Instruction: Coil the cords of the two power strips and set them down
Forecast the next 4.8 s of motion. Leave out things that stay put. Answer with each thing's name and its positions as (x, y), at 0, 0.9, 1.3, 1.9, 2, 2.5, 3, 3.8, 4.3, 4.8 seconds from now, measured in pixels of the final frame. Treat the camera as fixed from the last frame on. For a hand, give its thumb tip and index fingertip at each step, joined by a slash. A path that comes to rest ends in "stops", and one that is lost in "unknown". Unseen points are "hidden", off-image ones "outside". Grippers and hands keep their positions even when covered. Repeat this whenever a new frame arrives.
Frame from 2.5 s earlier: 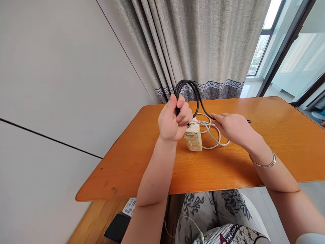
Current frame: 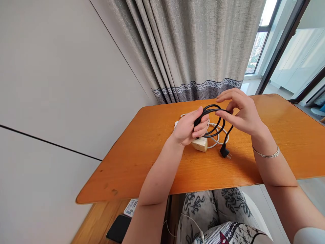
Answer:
cream power strip with black cord: (200, 143) (201, 143) (201, 143) (196, 139) (195, 135) (199, 140) (197, 143) (207, 151) (201, 145) (192, 134)
left hand: (206, 101)/(202, 122) (205, 103)/(203, 122) (205, 107)/(203, 122) (163, 92)/(171, 107) (162, 90)/(173, 106) (193, 105)/(201, 115) (205, 107)/(204, 116) (193, 96)/(195, 113) (192, 90)/(200, 104) (154, 84)/(162, 97)
right hand: (214, 112)/(213, 104) (218, 112)/(211, 107) (216, 111)/(210, 109) (204, 136)/(199, 125) (209, 135)/(204, 122) (215, 129)/(203, 119) (210, 126)/(206, 118) (212, 106)/(205, 101) (213, 102)/(206, 98) (199, 147)/(192, 134)

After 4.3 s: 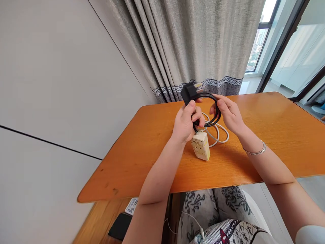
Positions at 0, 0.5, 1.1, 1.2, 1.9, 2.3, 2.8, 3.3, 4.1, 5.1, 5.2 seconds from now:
cream power strip with black cord: (201, 144) (191, 133) (206, 111) (210, 110) (214, 109) (212, 107) (217, 103) (240, 106) (257, 108) stops
white and blue power strip with white cord: (216, 134) (216, 134) (216, 134) (216, 134) (216, 134) (216, 134) (216, 134) (216, 134) (216, 134) (189, 122) (189, 121)
left hand: (191, 88)/(199, 103) (152, 83)/(160, 96) (185, 95)/(186, 100) (193, 100)/(195, 105) (202, 102)/(207, 110) (199, 100)/(203, 105) (207, 108)/(204, 103) (205, 110)/(205, 108) (206, 111)/(207, 110) (189, 119)/(192, 120) (189, 120)/(193, 120)
right hand: (212, 101)/(205, 97) (199, 146)/(192, 133) (213, 112)/(216, 85) (219, 102)/(224, 77) (208, 113)/(206, 105) (209, 106)/(215, 100) (217, 101)/(221, 99) unknown

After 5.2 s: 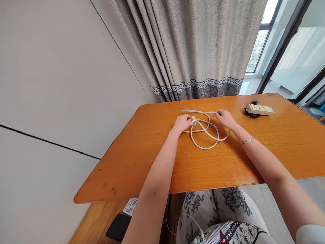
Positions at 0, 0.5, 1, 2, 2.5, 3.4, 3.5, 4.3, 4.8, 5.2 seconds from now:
white and blue power strip with white cord: (190, 121) (180, 125) (178, 123) (193, 123) (190, 125) (204, 146) (204, 146) (204, 138) (198, 126) (184, 117)
left hand: (189, 119)/(193, 120) (201, 127)/(202, 124) (174, 97)/(177, 103) (179, 92)/(181, 94) (196, 97)/(190, 98) (213, 104)/(209, 121) (212, 102)/(209, 121) (185, 97)/(188, 104) (163, 92)/(168, 96) (140, 90)/(151, 94)
right hand: (215, 115)/(213, 117) (221, 105)/(220, 108) (223, 107)/(222, 106) (191, 143)/(194, 128) (206, 126)/(204, 128) (211, 109)/(215, 112) (212, 107)/(217, 112) (215, 108)/(212, 106) (210, 125)/(208, 111) (212, 127)/(202, 116)

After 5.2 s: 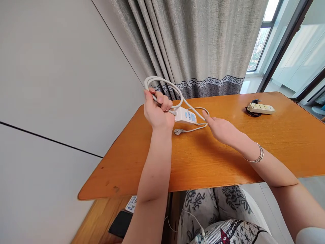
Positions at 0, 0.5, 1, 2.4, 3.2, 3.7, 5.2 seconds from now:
white and blue power strip with white cord: (185, 116) (190, 125) (206, 145) (203, 136) (208, 140) (196, 124) (195, 140)
left hand: (141, 89)/(152, 93) (188, 93)/(189, 102) (211, 106)/(211, 120) (183, 90)/(187, 106) (185, 94)/(187, 108) (147, 80)/(160, 98) (207, 103)/(201, 115)
right hand: (213, 126)/(203, 114) (204, 124)/(194, 125) (211, 112)/(211, 93) (213, 115)/(207, 110) (213, 100)/(208, 115) (207, 115)/(201, 112) (217, 102)/(212, 103)

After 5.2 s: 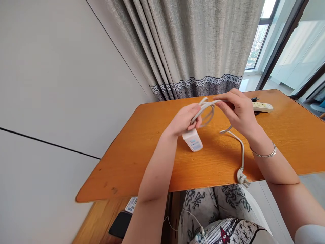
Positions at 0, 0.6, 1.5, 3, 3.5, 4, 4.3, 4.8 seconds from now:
white and blue power strip with white cord: (193, 140) (203, 137) (185, 122) (202, 145) (204, 137) (200, 135) (198, 136) (208, 133)
left hand: (204, 102)/(199, 114) (168, 87)/(180, 101) (115, 93)/(132, 95) (191, 92)/(198, 112) (170, 85)/(181, 104) (177, 84)/(188, 103) (184, 87)/(196, 102) (205, 118)/(202, 119)
right hand: (215, 101)/(210, 102) (206, 116)/(200, 108) (213, 117)/(208, 112) (218, 94)/(211, 98) (210, 99)/(198, 104) (209, 101)/(206, 105) (211, 99)/(210, 103) (221, 95)/(220, 98)

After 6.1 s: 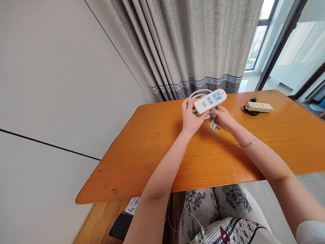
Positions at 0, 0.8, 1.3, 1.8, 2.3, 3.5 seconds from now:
white and blue power strip with white cord: (210, 101) (210, 109) (209, 107) (222, 118) (275, 124) (276, 127)
left hand: (208, 112)/(199, 101) (191, 100)/(193, 108) (187, 103)/(190, 109) (200, 113)/(204, 117) (206, 124)/(208, 125) (206, 126)/(209, 125)
right hand: (206, 109)/(206, 107) (208, 107)/(205, 109) (208, 102)/(206, 114) (221, 116)/(223, 120) (276, 120)/(278, 126) (220, 127)/(219, 119)

